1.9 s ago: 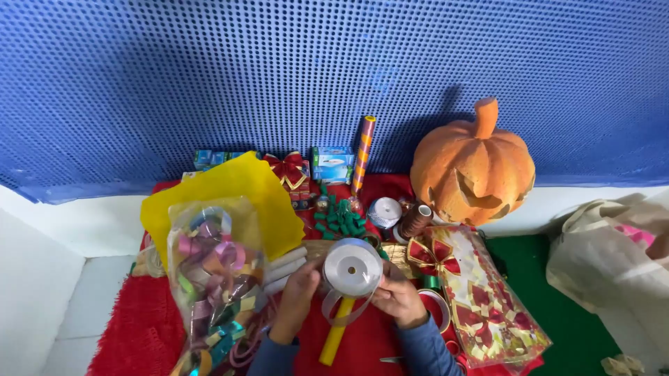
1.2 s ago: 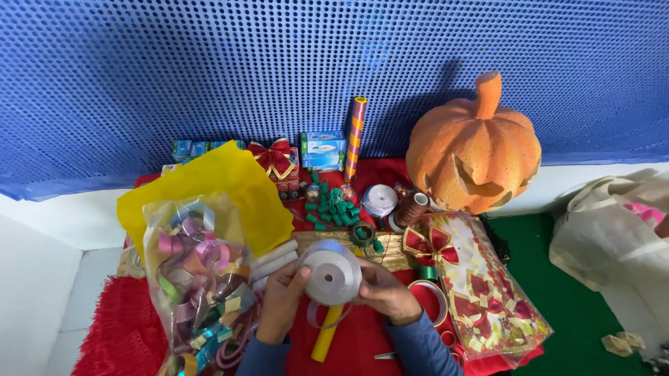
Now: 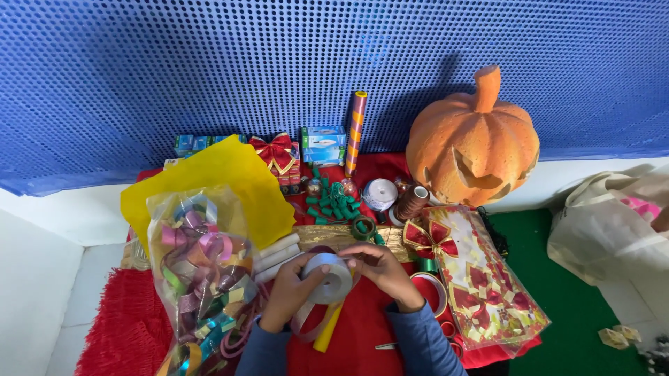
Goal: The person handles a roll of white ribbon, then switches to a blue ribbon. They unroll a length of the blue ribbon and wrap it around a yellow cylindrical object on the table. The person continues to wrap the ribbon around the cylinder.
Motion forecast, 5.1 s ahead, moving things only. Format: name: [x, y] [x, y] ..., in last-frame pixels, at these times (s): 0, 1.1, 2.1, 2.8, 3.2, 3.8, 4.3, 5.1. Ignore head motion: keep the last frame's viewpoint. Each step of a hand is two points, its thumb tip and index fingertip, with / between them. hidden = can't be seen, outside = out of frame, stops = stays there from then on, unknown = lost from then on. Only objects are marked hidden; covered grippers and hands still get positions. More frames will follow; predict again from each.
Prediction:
large silvery white ribbon roll: [327, 279] [324, 280] [308, 276] [301, 276] [307, 278] [314, 287] [308, 288] [302, 276]
left hand: [328, 265]/[330, 259] [309, 251]/[328, 249] [287, 256]/[290, 245] [272, 257]/[283, 255] [282, 258]/[292, 253] [313, 266]/[322, 252] [289, 258]/[299, 276] [277, 250]/[296, 249]
right hand: [349, 261]/[338, 254] [357, 257]/[348, 246] [342, 273]/[329, 259] [324, 290]/[312, 277] [331, 295]/[317, 291] [328, 300]/[319, 294] [324, 295]/[310, 288] [323, 287]/[313, 280]

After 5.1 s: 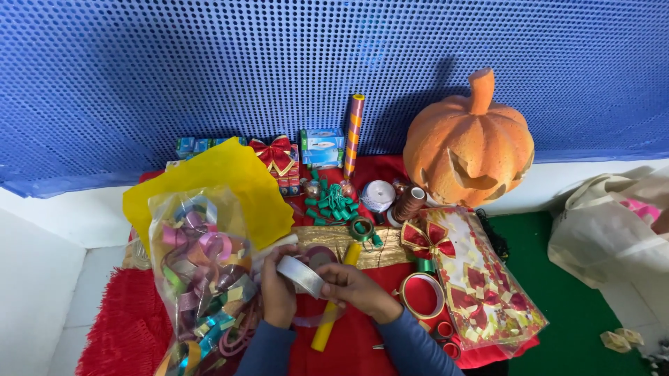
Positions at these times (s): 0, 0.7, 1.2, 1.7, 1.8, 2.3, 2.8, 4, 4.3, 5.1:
large silvery white ribbon roll: [300, 277] [308, 286] [298, 279] [295, 278] [298, 279] [312, 291] [314, 296] [314, 294] [309, 292] [294, 289]
left hand: [275, 251]/[294, 250] [286, 263]/[309, 261] [257, 259]/[290, 262] [250, 252]/[278, 256] [256, 250]/[283, 258] [300, 262]/[310, 258] [306, 269]/[304, 279] [316, 274]/[316, 279] [297, 279]/[305, 280] [235, 266]/[285, 271]
right hand: [321, 288]/[311, 281] [325, 290]/[315, 287] [320, 288]/[309, 278] [316, 286]/[305, 284] [321, 287]/[307, 283] [322, 293]/[312, 296] [320, 296]/[310, 299] [317, 291]/[313, 300] [316, 293]/[306, 294] [312, 300]/[301, 297]

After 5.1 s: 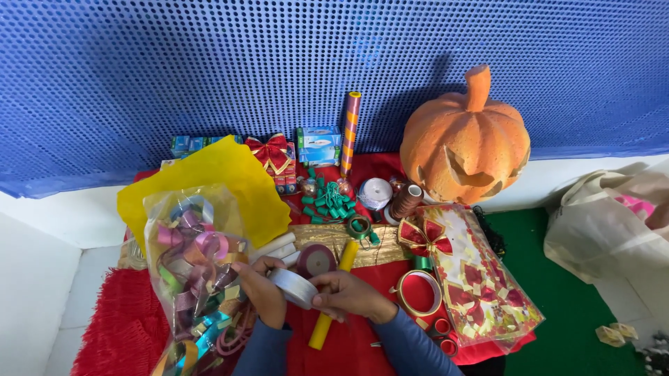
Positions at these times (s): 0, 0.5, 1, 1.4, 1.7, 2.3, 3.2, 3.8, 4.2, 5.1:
large silvery white ribbon roll: [294, 288] [291, 287] [295, 286] [310, 288] [313, 296] [318, 292] [302, 285] [304, 282] [313, 288] [316, 287]
left hand: [234, 266]/[285, 271] [230, 260]/[279, 267] [239, 256]/[281, 265] [286, 256]/[306, 260] [301, 264]/[310, 280] [314, 273]/[316, 277] [265, 262]/[295, 267] [275, 246]/[297, 263] [323, 274]/[321, 277] [314, 265]/[320, 272]
right hand: [312, 300]/[300, 297] [313, 297]/[298, 289] [314, 296]/[301, 292] [321, 292]/[313, 296] [320, 295]/[313, 301] [323, 290]/[314, 295] [319, 289]/[307, 285] [319, 288]/[312, 288] [319, 291]/[319, 297] [324, 287]/[317, 288]

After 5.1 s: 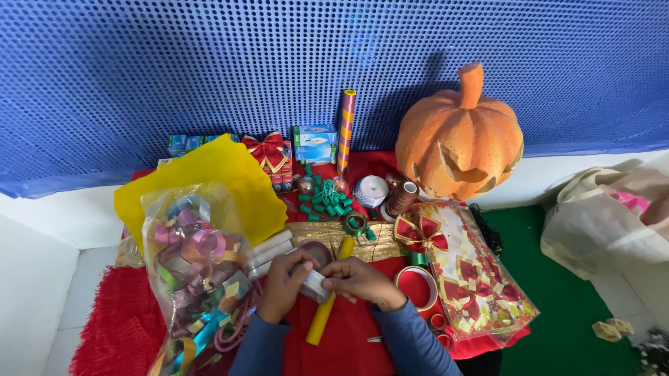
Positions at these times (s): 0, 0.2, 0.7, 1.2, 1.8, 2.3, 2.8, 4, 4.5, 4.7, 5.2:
large silvery white ribbon roll: [314, 284] [315, 285] [321, 284] [321, 290] [327, 271] [329, 268] [330, 270] [351, 274] stops
left hand: [311, 262]/[317, 269] [321, 272]/[326, 269] [325, 282]/[320, 278] [327, 287]/[320, 289] [321, 275]/[320, 269] [328, 276]/[325, 265] [330, 277]/[325, 271] [352, 293]/[344, 282] stops
right hand: [322, 284]/[315, 285] [323, 284]/[320, 288] [329, 283]/[324, 283] [332, 290]/[326, 288] [506, 284]/[499, 279] [506, 284]/[506, 285] [512, 286]/[509, 291] [378, 310]/[380, 312] [374, 286]/[371, 288] [374, 281]/[373, 286] [374, 279]/[379, 274]

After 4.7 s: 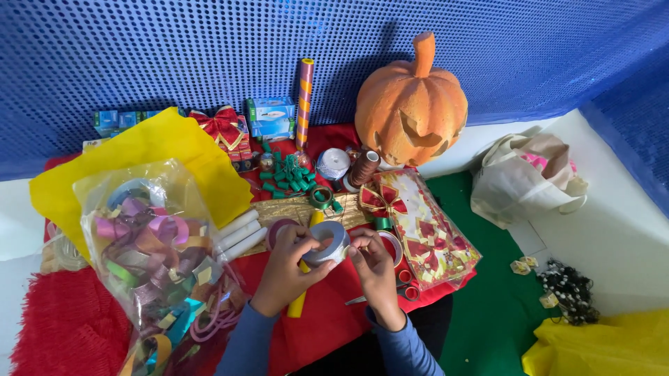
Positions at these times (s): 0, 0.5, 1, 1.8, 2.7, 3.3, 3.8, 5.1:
large silvery white ribbon roll: [326, 243] [325, 244] [324, 240] [334, 235] [340, 241] [309, 229] [288, 227] [282, 237]
left hand: [333, 262]/[318, 255] [334, 260]/[321, 252] [331, 256]/[321, 247] [342, 261]/[333, 247] [345, 262]/[338, 255] [317, 246]/[306, 239] [304, 242]/[289, 235] [298, 236]/[283, 224]
right hand: [351, 248]/[349, 253] [350, 246]/[354, 241] [355, 245]/[348, 237] [352, 248]/[338, 235] [377, 248]/[357, 235] [372, 244]/[362, 232] [364, 250]/[362, 241] [336, 181]/[338, 162]

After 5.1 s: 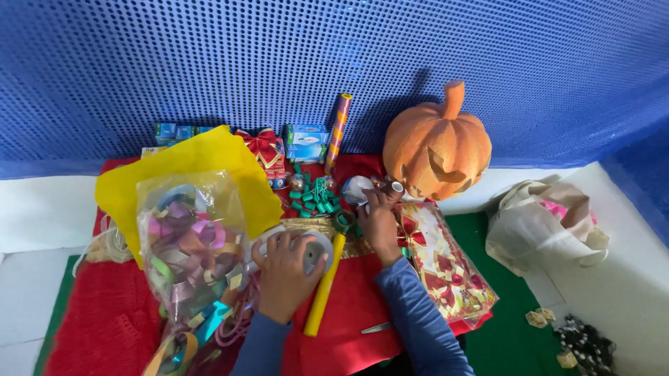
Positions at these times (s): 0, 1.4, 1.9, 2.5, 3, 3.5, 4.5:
small white ribbon roll: [356, 189] [356, 186] [356, 184] [314, 237] [313, 250] stops
left hand: [323, 256]/[310, 243] [308, 253]/[307, 243] [296, 244]/[286, 237] [290, 237]/[277, 236] [292, 239]/[280, 238] [294, 237]/[282, 234] [289, 233]/[280, 222]
right hand: [360, 208]/[364, 190] [354, 203]/[359, 190] [355, 197]/[363, 186] [320, 258]/[320, 244] [316, 267]/[317, 246] [351, 208]/[360, 184] [342, 191]/[354, 184]

